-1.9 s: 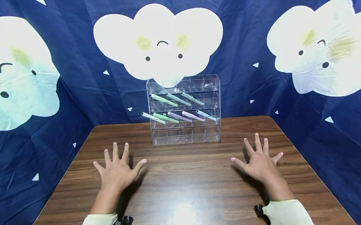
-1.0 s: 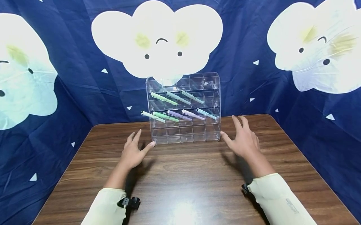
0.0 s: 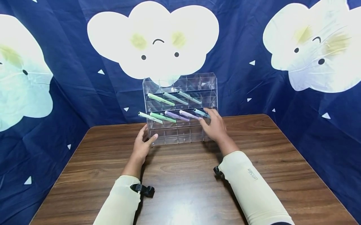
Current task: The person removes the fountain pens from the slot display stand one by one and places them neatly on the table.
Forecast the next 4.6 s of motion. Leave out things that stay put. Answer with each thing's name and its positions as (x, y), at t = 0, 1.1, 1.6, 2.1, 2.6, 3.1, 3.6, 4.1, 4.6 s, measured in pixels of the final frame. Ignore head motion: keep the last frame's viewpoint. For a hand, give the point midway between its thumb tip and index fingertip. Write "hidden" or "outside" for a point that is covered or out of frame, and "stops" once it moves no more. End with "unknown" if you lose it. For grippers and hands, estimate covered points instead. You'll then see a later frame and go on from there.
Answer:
light blue fountain pen: (203, 114) (203, 112) (204, 106) (200, 107) (198, 113) (188, 127) (176, 147) (167, 161) (164, 165)
right hand: (197, 113) (198, 111) (200, 105) (195, 107) (192, 113) (183, 117) (168, 136) (159, 150) (156, 154)

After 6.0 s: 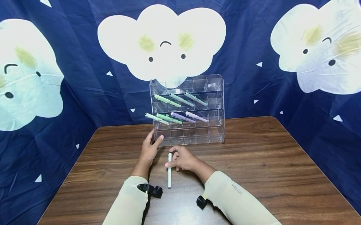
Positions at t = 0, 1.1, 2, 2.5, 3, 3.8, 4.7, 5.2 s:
pale pink fountain pen: (197, 117) (197, 117) (197, 117) (197, 117) (196, 117) (195, 115) (200, 104) (201, 102)
right hand: (162, 159) (173, 151) (189, 121) (190, 116) (188, 116) (189, 114) (194, 104) (195, 100)

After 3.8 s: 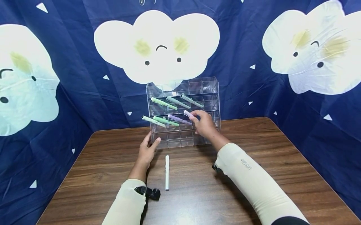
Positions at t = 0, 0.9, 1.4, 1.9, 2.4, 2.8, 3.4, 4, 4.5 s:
pale pink fountain pen: (192, 116) (196, 106) (197, 103) (193, 115) (187, 129) (182, 140) (176, 159) (174, 167) (174, 170)
right hand: (185, 116) (190, 106) (191, 102) (187, 111) (179, 118) (175, 130) (168, 150) (166, 158) (166, 162)

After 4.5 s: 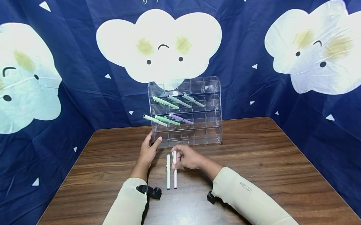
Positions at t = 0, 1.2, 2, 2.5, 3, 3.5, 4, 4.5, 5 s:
right hand: (167, 161) (167, 162) (169, 157) (172, 146) (173, 130) (176, 118) (173, 119) stops

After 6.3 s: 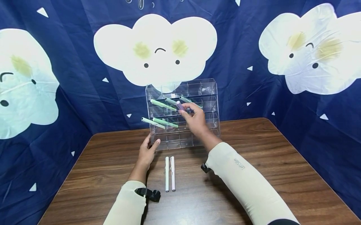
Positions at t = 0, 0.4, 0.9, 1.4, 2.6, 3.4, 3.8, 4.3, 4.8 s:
purple fountain pen: (182, 109) (189, 106) (189, 123) (187, 134) (180, 164) (178, 172) stops
right hand: (175, 109) (182, 104) (183, 119) (182, 127) (173, 153) (172, 161) stops

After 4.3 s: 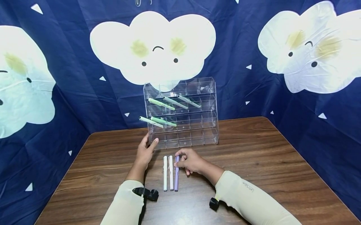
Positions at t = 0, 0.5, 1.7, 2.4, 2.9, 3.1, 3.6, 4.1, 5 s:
right hand: (169, 162) (168, 162) (168, 151) (160, 129) (158, 121) (157, 120) (154, 121) (154, 121) (156, 115)

